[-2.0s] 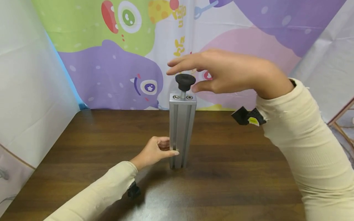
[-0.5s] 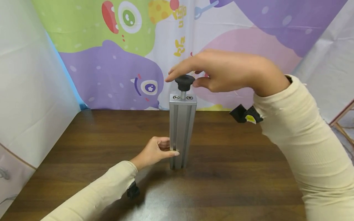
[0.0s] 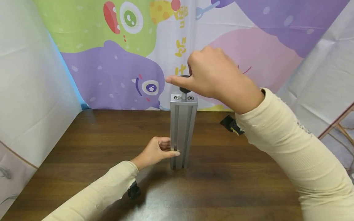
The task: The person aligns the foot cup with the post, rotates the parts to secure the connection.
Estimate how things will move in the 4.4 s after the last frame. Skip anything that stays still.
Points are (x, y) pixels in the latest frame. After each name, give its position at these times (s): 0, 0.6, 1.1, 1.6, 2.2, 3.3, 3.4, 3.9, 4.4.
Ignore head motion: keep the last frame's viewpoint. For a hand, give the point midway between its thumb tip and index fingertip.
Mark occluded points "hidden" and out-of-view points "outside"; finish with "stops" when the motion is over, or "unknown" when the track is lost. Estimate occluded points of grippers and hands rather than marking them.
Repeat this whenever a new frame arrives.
right hand: (181, 84) (182, 91) (177, 86) (179, 85) (178, 89) (181, 83) (181, 82) (183, 87) (182, 88)

